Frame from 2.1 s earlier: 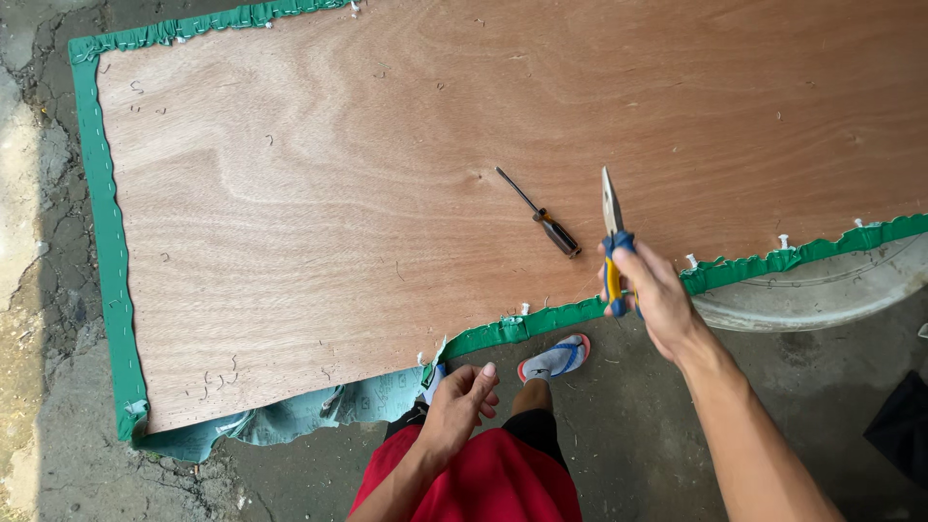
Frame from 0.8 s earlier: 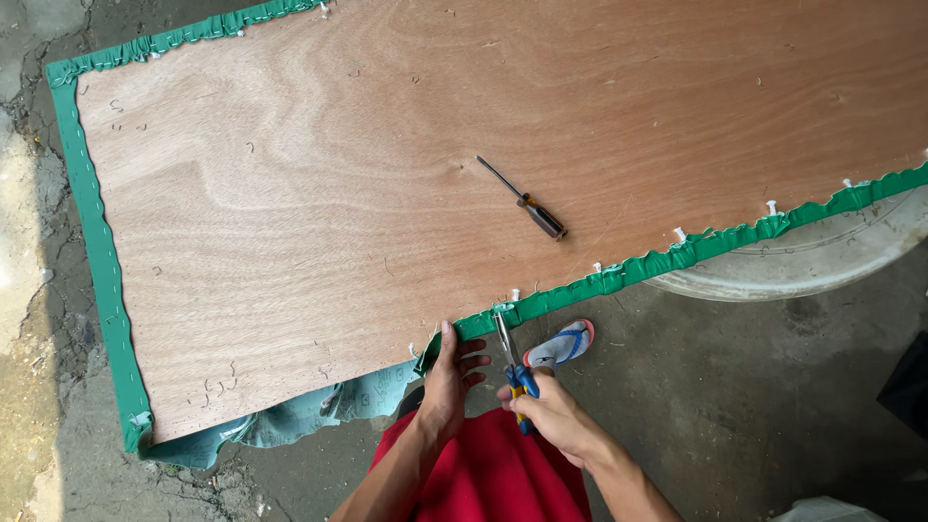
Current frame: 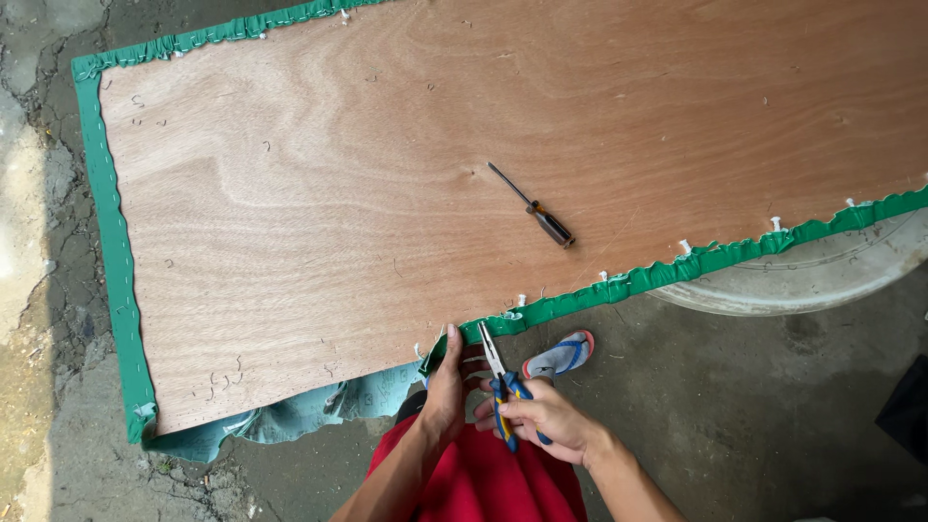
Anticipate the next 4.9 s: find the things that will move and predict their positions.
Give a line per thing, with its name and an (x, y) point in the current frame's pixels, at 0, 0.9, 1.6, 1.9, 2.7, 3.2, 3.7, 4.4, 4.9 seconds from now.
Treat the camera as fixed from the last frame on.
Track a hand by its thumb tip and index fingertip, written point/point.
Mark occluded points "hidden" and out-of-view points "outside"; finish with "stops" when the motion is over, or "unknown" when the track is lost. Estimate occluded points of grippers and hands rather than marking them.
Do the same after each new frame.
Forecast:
blue and yellow needle-nose pliers: (503, 381) (502, 381) (529, 379) (518, 446) (486, 384) (540, 384) (621, 210) (625, 196) (625, 196)
bent screwdriver with black and amber handle: (534, 207) (534, 207) (534, 207) (534, 207) (534, 207) (534, 207) (534, 207) (557, 247) (543, 362)
left hand: (447, 328)/(487, 344) (450, 333)/(484, 348) (448, 332)/(482, 346) (447, 330)/(481, 342) (439, 335)/(484, 358) (507, 383)/(501, 388) (507, 376)/(510, 365) (515, 324)/(510, 305) (512, 329)/(504, 315)
right hand: (503, 408)/(482, 389) (500, 401)/(507, 371) (530, 392)/(536, 360) (519, 467)/(508, 425) (479, 410)/(467, 387) (530, 412)/(528, 362) (607, 233)/(634, 187) (566, 266)/(566, 242) (547, 413)/(549, 361)

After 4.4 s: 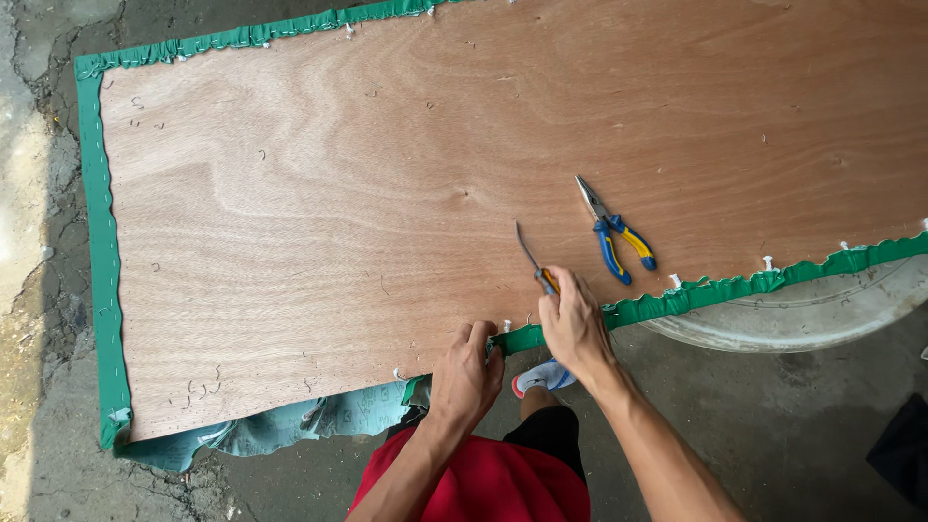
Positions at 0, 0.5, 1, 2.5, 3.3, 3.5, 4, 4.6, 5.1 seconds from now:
blue and yellow needle-nose pliers: (609, 226) (609, 226) (609, 226) (609, 226) (606, 238) (574, 332) (504, 413) (505, 411) (525, 408)
bent screwdriver with black and amber handle: (541, 274) (521, 391) (524, 379) (575, 358) (451, 233) stops
left hand: (496, 350)/(492, 331) (492, 355)/(485, 340) (494, 369)/(510, 393) (517, 381)/(491, 360) (516, 409)/(518, 369) (514, 401)/(514, 369) (475, 389)/(485, 381) (476, 388)/(487, 383) (479, 401)/(481, 390)
right hand: (550, 294)/(552, 268) (523, 443)/(529, 388) (526, 419)/(531, 380) (560, 361)/(567, 340) (606, 258)/(628, 238) (590, 355)/(559, 348) (517, 458)/(480, 420) (504, 442)/(477, 418) (513, 430)/(507, 405)

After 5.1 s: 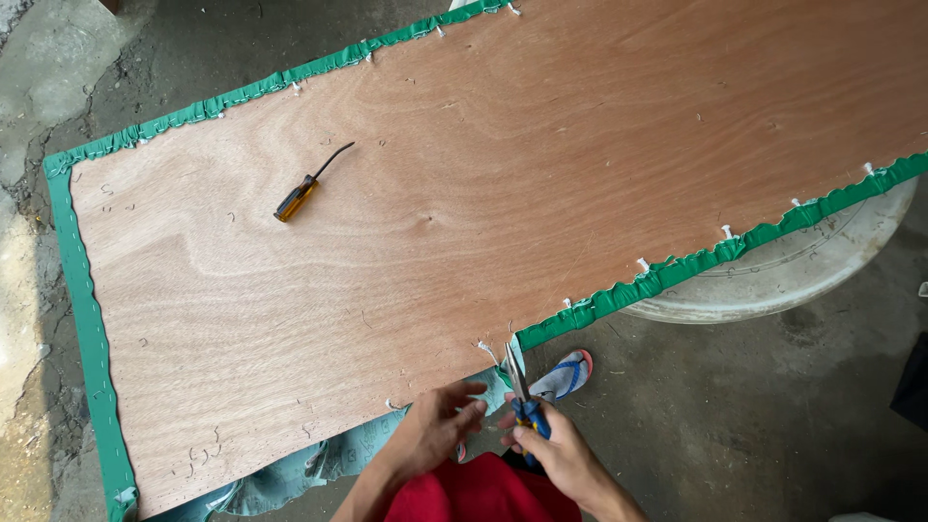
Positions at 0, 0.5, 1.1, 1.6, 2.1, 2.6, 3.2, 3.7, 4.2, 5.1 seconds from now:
blue and yellow needle-nose pliers: (526, 405) (634, 223) (629, 188) (636, 200) stops
bent screwdriver with black and amber handle: (310, 181) (284, 198) (454, 255) (644, 319) (637, 323) (641, 342) (634, 331) (633, 325) (634, 336) (641, 333)
left hand: (479, 405)/(481, 395) (266, 199)/(240, 184) (445, 281)/(456, 273) (599, 364)/(597, 335) (604, 379)/(606, 358) (609, 402)/(585, 402) (520, 324)/(531, 322) (522, 322)/(528, 325) (522, 329)/(523, 326) (521, 329)/(517, 330)
right hand: (517, 427)/(508, 405) (632, 240)/(639, 207) (620, 224)/(643, 182) (628, 324)/(610, 320) (637, 351)/(620, 321) (636, 368)/(632, 337) (630, 353)/(625, 327) (625, 349)/(619, 322) (624, 358)/(619, 332) (633, 356)/(622, 329)

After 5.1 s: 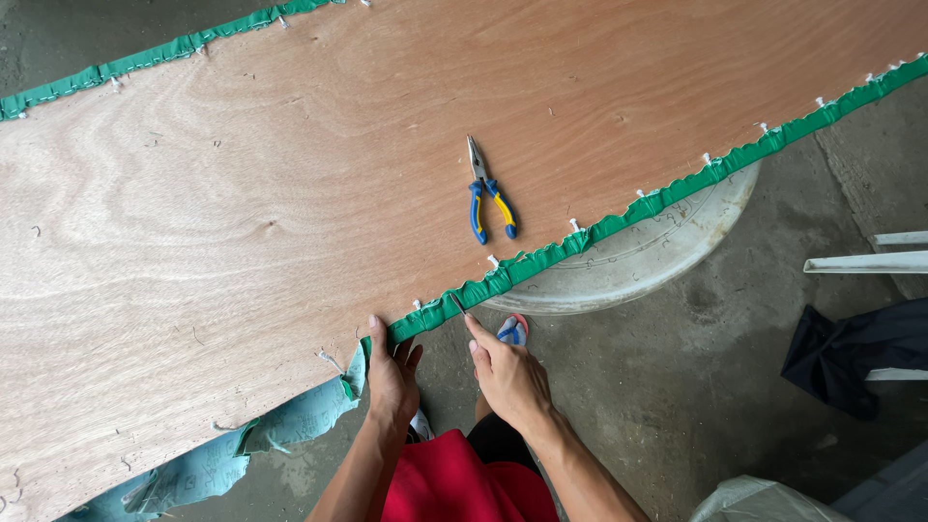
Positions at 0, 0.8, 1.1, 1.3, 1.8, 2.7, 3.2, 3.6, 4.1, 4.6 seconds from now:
left hand: (372, 324)/(386, 325) (374, 321)/(386, 316) (375, 317)/(388, 313) (374, 317)/(385, 312) (376, 323)/(394, 315) (373, 322)/(391, 312) (379, 317)/(401, 314) (377, 314)/(397, 310) stops
right hand: (474, 345)/(470, 319) (487, 348)/(487, 316) (480, 336)/(482, 306) (479, 336)/(481, 305) (470, 340)/(472, 304) (482, 344)/(492, 308) (470, 358)/(470, 332) (468, 353)/(469, 329) (464, 344)/(465, 333) (459, 344)/(461, 324)

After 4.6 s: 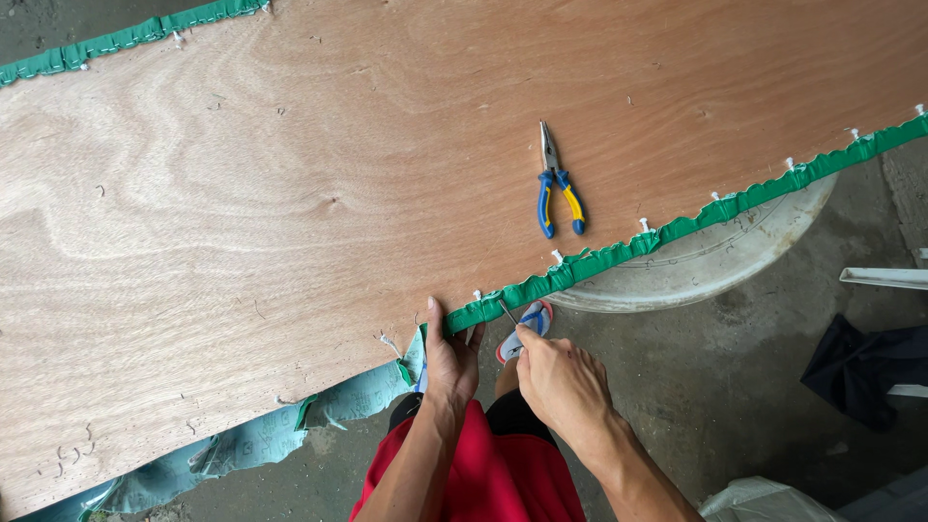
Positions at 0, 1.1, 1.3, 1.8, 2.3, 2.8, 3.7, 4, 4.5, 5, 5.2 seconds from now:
bent screwdriver with black and amber handle: (521, 331) (513, 337) (514, 335) (509, 345) (505, 343) (509, 333) (501, 352) (498, 372) (496, 354) stops
right hand: (524, 351)/(524, 328) (512, 370)/(514, 331) (518, 369)/(517, 332) (510, 381)/(512, 344) (510, 365)/(507, 337) (514, 337)/(511, 334) (495, 368)/(500, 340) (498, 417)/(504, 373) (501, 380)/(500, 352) (491, 389)/(491, 349) (492, 371)/(493, 335)

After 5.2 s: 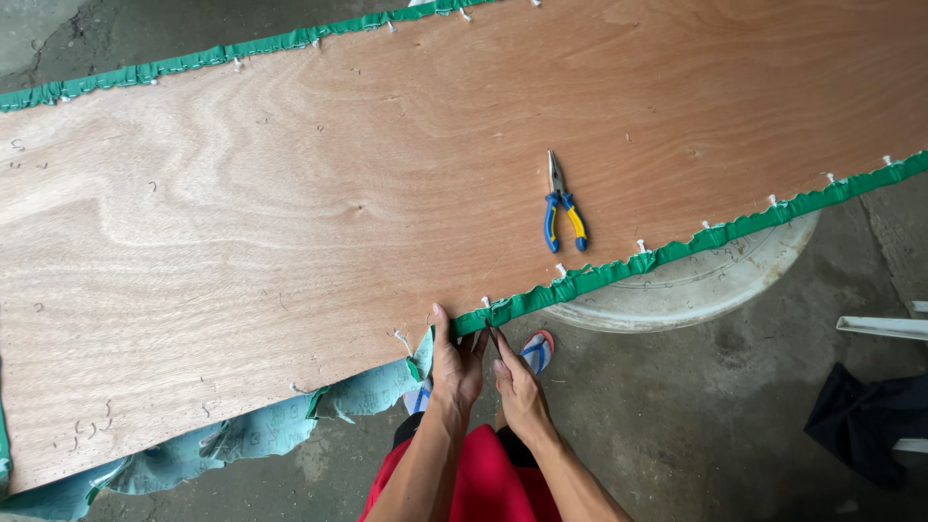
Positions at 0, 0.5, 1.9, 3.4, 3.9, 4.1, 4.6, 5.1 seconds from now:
bent screwdriver with black and amber handle: (497, 342) (483, 359) (486, 348) (457, 337) (462, 346) (462, 351) (466, 349) (458, 343)
left hand: (434, 311)/(456, 306) (430, 310)/(449, 306) (431, 314)/(456, 308) (411, 306)/(444, 301) (410, 316)/(431, 304) (412, 316)/(429, 308) (401, 317)/(427, 307) (401, 313)/(430, 305)
right hand: (496, 360)/(498, 328) (491, 398)/(489, 353) (495, 385)/(492, 346) (470, 371)/(461, 332) (466, 374)/(463, 343) (461, 372)/(467, 340) (471, 371)/(470, 340) (461, 358)/(462, 340)

